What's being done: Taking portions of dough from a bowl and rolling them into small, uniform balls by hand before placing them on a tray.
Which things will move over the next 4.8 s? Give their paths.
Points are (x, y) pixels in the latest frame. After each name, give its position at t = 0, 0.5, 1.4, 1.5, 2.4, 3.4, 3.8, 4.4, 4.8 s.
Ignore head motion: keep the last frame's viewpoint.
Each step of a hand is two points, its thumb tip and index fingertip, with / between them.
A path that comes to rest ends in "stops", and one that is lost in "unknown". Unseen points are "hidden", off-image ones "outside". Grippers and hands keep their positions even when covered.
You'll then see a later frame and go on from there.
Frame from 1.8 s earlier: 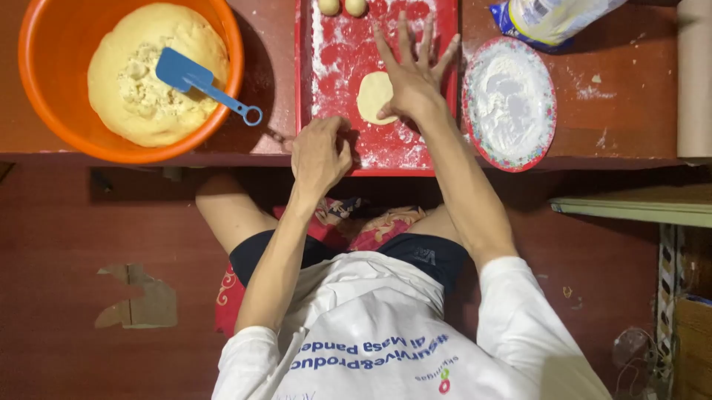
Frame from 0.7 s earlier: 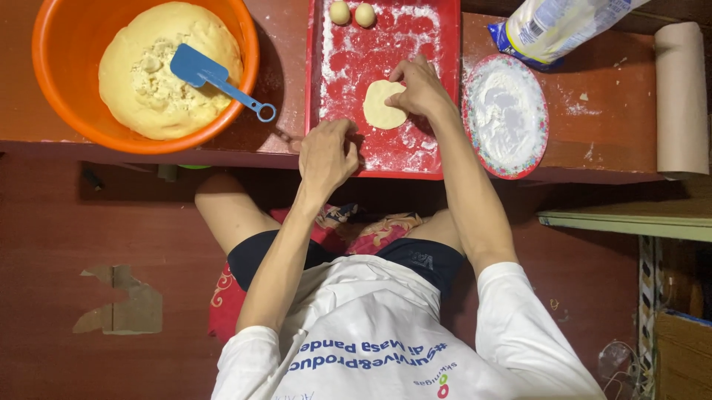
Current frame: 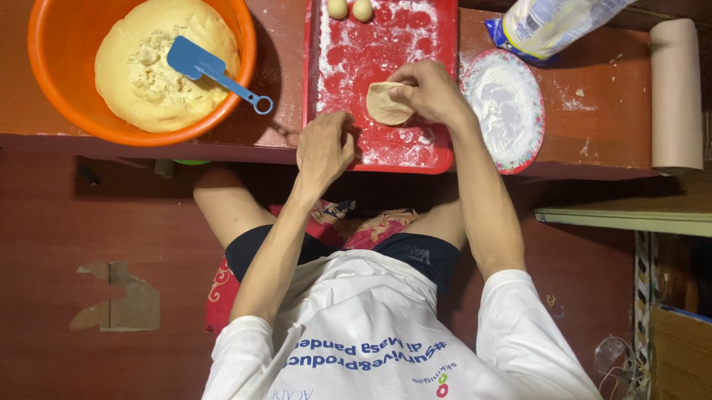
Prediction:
small piece of pale yellow dough: (390, 103) (356, 94) (362, 129) (359, 136) (356, 140) (357, 142) (360, 141) (363, 142) (364, 147)
left hand: (346, 135)/(348, 124) (308, 70)/(371, 42) (294, 105)/(367, 73) (291, 111)/(366, 79) (289, 109)/(372, 83) (291, 132)/(354, 92) (293, 130)/(360, 91) (296, 131)/(361, 93) (300, 150)/(365, 102)
right hand: (394, 94)/(390, 87) (388, 129)/(377, 105) (374, 132)/(387, 118) (385, 137)/(401, 109) (365, 156)/(373, 146) (354, 172)/(353, 167) (363, 162)/(363, 155) (353, 192)/(344, 157) (337, 159)/(366, 170)

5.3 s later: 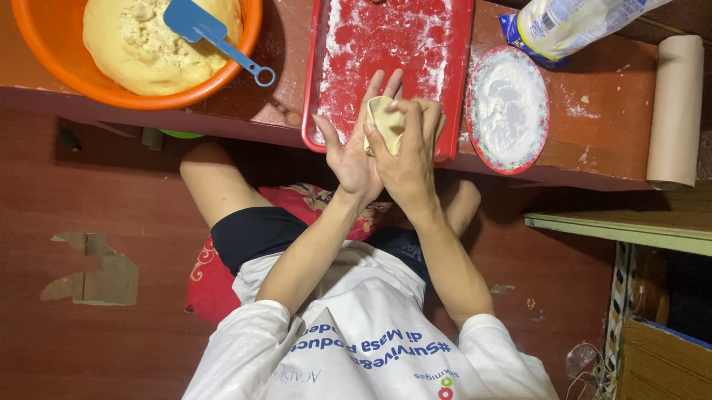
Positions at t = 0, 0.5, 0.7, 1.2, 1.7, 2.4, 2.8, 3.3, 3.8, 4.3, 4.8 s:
small piece of pale yellow dough: (385, 126) (388, 136) (388, 139) (385, 152) (385, 148) (388, 150) (386, 150) (383, 146) (385, 146) (383, 144) (376, 152)
left hand: (315, 121)/(380, 77) (318, 119)/(397, 88) (318, 121)/(398, 91) (318, 112)/(402, 105) (314, 109)/(402, 100) (315, 116)/(403, 103) (319, 118)/(400, 102) (314, 117)/(391, 96) (312, 120)/(390, 90) (318, 120)/(391, 93) (310, 113)/(397, 101)
right hand: (369, 128)/(391, 106) (369, 115)/(409, 61) (375, 110)/(398, 58) (373, 132)/(372, 120) (405, 121)/(403, 98) (412, 129)/(413, 114) (394, 131)/(400, 122) (381, 143)/(383, 126) (410, 146)/(410, 133) (401, 150)/(404, 133) (392, 183)/(383, 146)

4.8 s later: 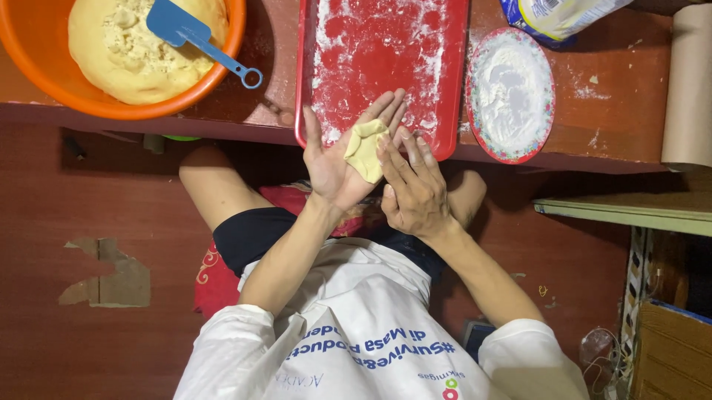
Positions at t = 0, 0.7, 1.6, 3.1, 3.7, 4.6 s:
small piece of pale yellow dough: (368, 150) (374, 135) (367, 138) (364, 136) (362, 126) (357, 126)
left hand: (297, 113)/(389, 94) (302, 102)/(394, 83) (292, 106)/(381, 87) (293, 111)/(370, 81) (287, 115)/(363, 70) (284, 137)/(346, 72)
right hand: (386, 182)/(375, 143) (376, 151)/(380, 134) (370, 187)/(352, 163) (370, 156)/(369, 126) (358, 155)/(363, 143) (334, 150)/(358, 153)

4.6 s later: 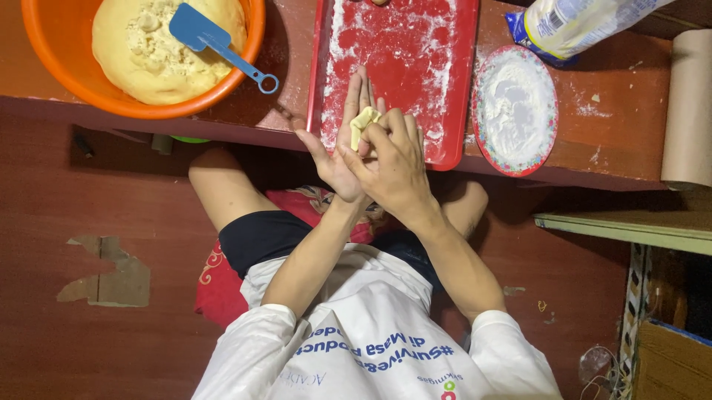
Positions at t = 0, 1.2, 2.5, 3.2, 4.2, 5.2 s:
small piece of pale yellow dough: (368, 128) (377, 145) (373, 140) (373, 147) (381, 149) (368, 139)
left hand: (298, 135)/(359, 76) (308, 114)/(387, 88) (318, 108)/(375, 77) (316, 105)/(393, 81) (327, 100)/(410, 95) (303, 118)/(375, 77)
right hand: (344, 151)/(368, 154) (370, 141)/(374, 130) (379, 138)/(383, 113) (374, 165)/(370, 126) (378, 163)/(379, 156) (359, 150)/(381, 153)

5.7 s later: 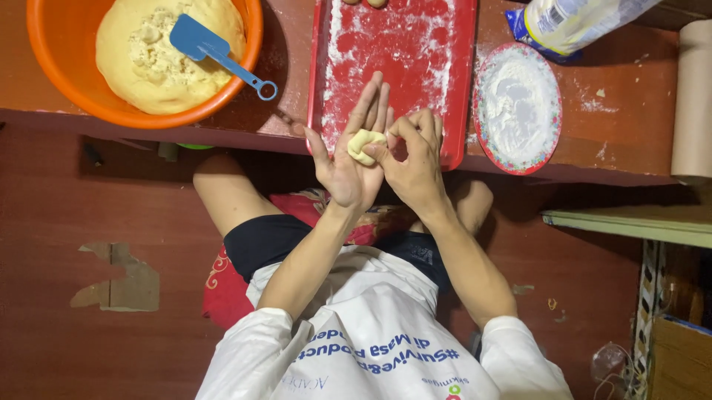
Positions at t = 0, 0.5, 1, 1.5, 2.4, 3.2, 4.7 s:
left hand: (307, 129)/(375, 83) (303, 141)/(352, 81) (304, 137)/(367, 80) (303, 117)/(376, 88) (312, 116)/(378, 89) (311, 113)/(369, 78) (325, 91)/(396, 89)
right hand: (366, 146)/(391, 148) (357, 147)/(369, 154) (364, 149)/(390, 137) (353, 171)/(377, 149) (371, 143)/(391, 136) (396, 150)/(385, 126) (376, 173)/(365, 142)

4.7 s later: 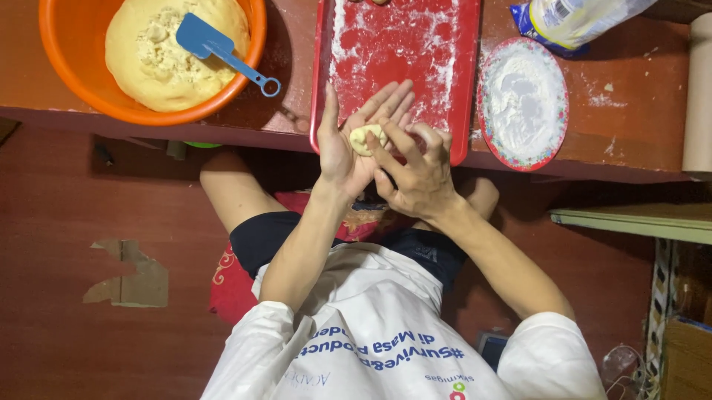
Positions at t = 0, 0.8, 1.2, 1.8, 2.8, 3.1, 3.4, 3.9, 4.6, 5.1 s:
small piece of pale yellow dough: (367, 140) (363, 143) (363, 142) (376, 167) (378, 156) (382, 154) (384, 152) (378, 143) (372, 146) (370, 151)
left hand: (322, 88)/(395, 84) (313, 109)/(371, 71) (320, 107)/(370, 77) (342, 115)/(412, 123) (345, 118)/(410, 122) (355, 117)/(411, 118) (340, 116)/(411, 119) (318, 133)/(385, 85) (314, 121)/(382, 81) (323, 112)/(385, 86)
right hand: (375, 168)/(363, 138) (387, 148)/(373, 118) (370, 167)/(361, 135) (386, 179)/(378, 169) (368, 178)/(390, 158) (373, 171)/(405, 145) (370, 162)/(406, 138) (357, 151)/(384, 158) (385, 148)/(407, 118) (363, 165)/(365, 142)

